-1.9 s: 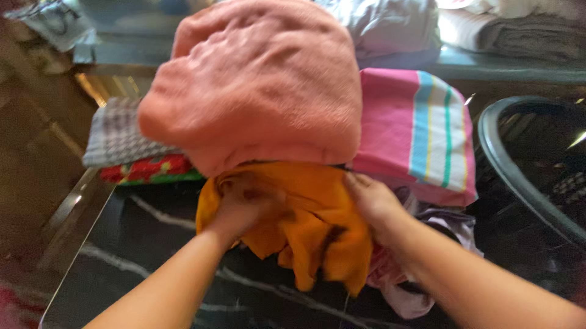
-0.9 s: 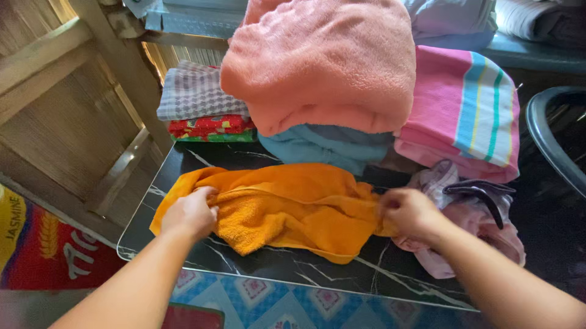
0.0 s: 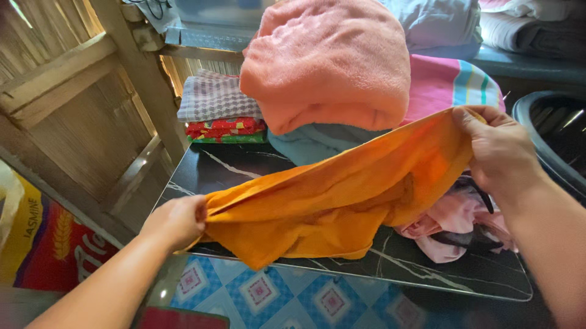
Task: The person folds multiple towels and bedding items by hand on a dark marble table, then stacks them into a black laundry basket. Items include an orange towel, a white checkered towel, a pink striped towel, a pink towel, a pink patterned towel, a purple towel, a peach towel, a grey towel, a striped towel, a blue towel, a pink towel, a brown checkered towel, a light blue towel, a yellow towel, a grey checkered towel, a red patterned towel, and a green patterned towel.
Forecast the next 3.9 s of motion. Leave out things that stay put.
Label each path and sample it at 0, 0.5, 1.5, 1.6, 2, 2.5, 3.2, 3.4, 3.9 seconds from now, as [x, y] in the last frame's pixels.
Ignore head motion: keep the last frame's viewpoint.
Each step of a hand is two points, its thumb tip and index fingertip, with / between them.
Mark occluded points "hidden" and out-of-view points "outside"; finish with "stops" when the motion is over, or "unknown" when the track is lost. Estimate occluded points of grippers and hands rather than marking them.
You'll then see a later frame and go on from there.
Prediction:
orange towel: [330, 201] [319, 204] [298, 221] [301, 221] [294, 227] [339, 241] [331, 231] [331, 230] [366, 218]
left hand: [203, 224]/[201, 218] [172, 233]/[167, 221] [218, 154]/[201, 140] [222, 174]/[206, 166] [192, 201]/[171, 208] [340, 234]/[338, 226] [335, 181]/[332, 181] [329, 180]/[337, 175] [322, 237]/[324, 238]
right hand: [462, 109]/[454, 111] [463, 112]/[450, 113] [407, 158]/[421, 139] [405, 167]/[418, 151] [437, 157]/[437, 154] [365, 183]/[362, 177] [354, 174]/[354, 163] [343, 194]/[342, 171] [406, 121]/[392, 111]

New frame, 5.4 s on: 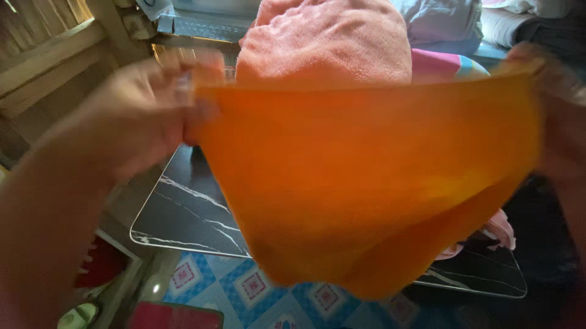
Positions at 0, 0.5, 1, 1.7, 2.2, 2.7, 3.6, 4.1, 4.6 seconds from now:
orange towel: [353, 178] [315, 249] [329, 80] [324, 223] [320, 246] [326, 245] [338, 212] [317, 217] [210, 193]
left hand: [215, 97]/[232, 74] [255, 237]/[263, 239] [204, 32]/[222, 36] [264, 203]/[264, 205] [250, 229]/[246, 234] [261, 232]/[240, 227] [335, 201]/[325, 166] [286, 216]/[264, 194] [185, 183]/[168, 159]
right hand: [507, 88]/[464, 83] [384, 234]/[367, 238] [493, 48]/[456, 46] [393, 204]/[382, 203] [393, 235]/[391, 240] [391, 247]/[398, 243] [352, 208]/[344, 201] [335, 218]/[334, 197] [329, 205]/[331, 169]

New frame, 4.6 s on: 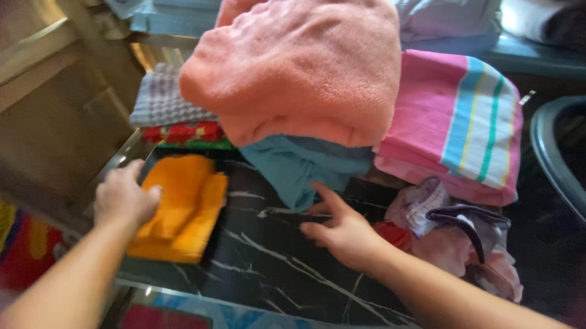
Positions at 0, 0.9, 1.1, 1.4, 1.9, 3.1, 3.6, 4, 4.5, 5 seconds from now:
orange towel: [179, 208] [145, 188] stops
white checkered cloth: [424, 203] [451, 189] [444, 164] [347, 142] [275, 211] [271, 218] [259, 246] [288, 249] [261, 150] [303, 276]
left hand: [159, 190]/[140, 164] [380, 222]/[372, 190] [435, 219]/[403, 174] [335, 134]/[341, 138] [230, 226]/[221, 213] [262, 198]/[266, 160] [226, 269]/[214, 261] [167, 218]/[174, 210] [23, 123]/[55, 134] [174, 236]/[184, 242]
right hand: [306, 229]/[314, 185] [484, 161]/[478, 155] [500, 115]/[491, 97] [394, 215]/[395, 197] [339, 228]/[341, 205] [308, 195]/[307, 193] [355, 294]/[364, 287] [419, 226]/[418, 211] [511, 194]/[505, 181] [453, 287]/[433, 292]

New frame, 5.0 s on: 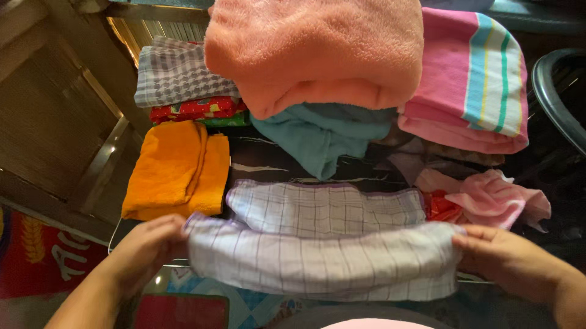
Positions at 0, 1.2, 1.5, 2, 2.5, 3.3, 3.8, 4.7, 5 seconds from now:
white checkered cloth: [325, 242] [324, 198] [310, 205] [301, 210] [355, 212] [333, 200] [323, 178] [127, 179] [151, 173]
left hand: [182, 227]/[192, 232] [218, 163]/[236, 189] [209, 178]/[217, 181] [211, 177]/[222, 176] [373, 210]/[355, 165] [288, 181]/[285, 183] [252, 166]/[256, 169] [141, 212]/[133, 209] [169, 220]/[175, 223]
right hand: [454, 233]/[436, 241] [404, 154]/[421, 143] [325, 234]/[324, 199] [328, 198]/[323, 183] [396, 197]/[376, 196] [377, 180]/[369, 185] [378, 136]/[372, 138] [162, 146]/[146, 116] [186, 202]/[177, 171]

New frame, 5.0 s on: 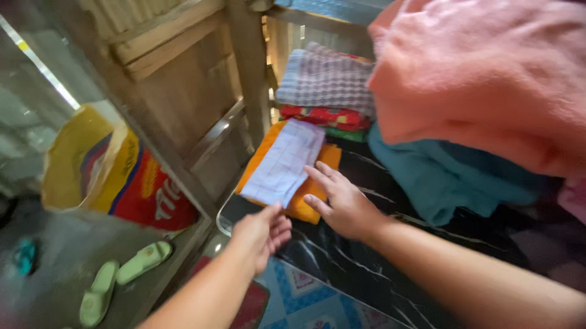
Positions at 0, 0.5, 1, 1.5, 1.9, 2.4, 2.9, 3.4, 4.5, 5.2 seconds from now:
pink striped cloth: hidden outside outside outside outside [461, 283] [440, 261] [428, 254] [463, 267] [426, 209]
left hand: [277, 207]/[280, 212] [365, 270]/[359, 276] [569, 262]/[545, 236] [458, 261]/[452, 249] [429, 131]/[418, 122] [336, 294]/[345, 283] [350, 221]/[333, 210] [354, 218]/[355, 230] [392, 236]/[383, 230] [367, 185]/[370, 173]
right hand: [308, 200]/[309, 168] outside outside [517, 279]/[485, 260] outside outside [484, 248]/[492, 232] [465, 267]/[469, 266] [464, 261]/[458, 253] [441, 260]/[438, 258]

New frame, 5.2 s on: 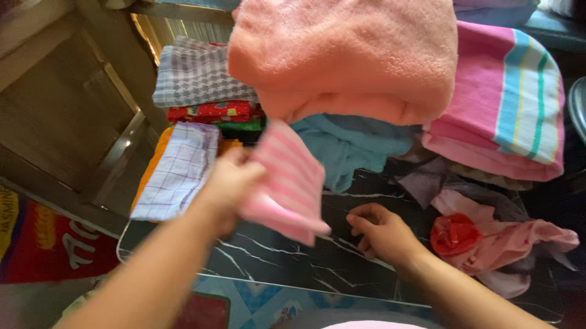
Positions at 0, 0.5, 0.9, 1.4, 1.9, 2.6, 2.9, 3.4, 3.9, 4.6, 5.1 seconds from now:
pink striped cloth: [284, 186] [183, 164] [194, 167] [187, 180] stops
pink cloth with red trim: [485, 239] [485, 239] [485, 239] [460, 231] [382, 216] [365, 267] [365, 282] [314, 246] [329, 203] [303, 221] [307, 194]
left hand: [262, 173]/[266, 160] [220, 178]/[206, 142] [230, 193]/[216, 169] [398, 247]/[400, 185] [333, 182]/[338, 188] [327, 227]/[343, 214] [320, 252]/[340, 227] [226, 212]/[228, 214] [204, 110]/[215, 107] [256, 225]/[271, 240] [244, 126]/[270, 136]
right hand: [351, 219]/[352, 218] [344, 223]/[342, 223] [434, 234]/[436, 216] [437, 206]/[432, 209] [388, 226]/[383, 194] [340, 223]/[338, 232] [343, 221]/[325, 186] [382, 172]/[379, 171] [486, 90]/[475, 91] [361, 223]/[342, 235] [431, 109]/[399, 113]

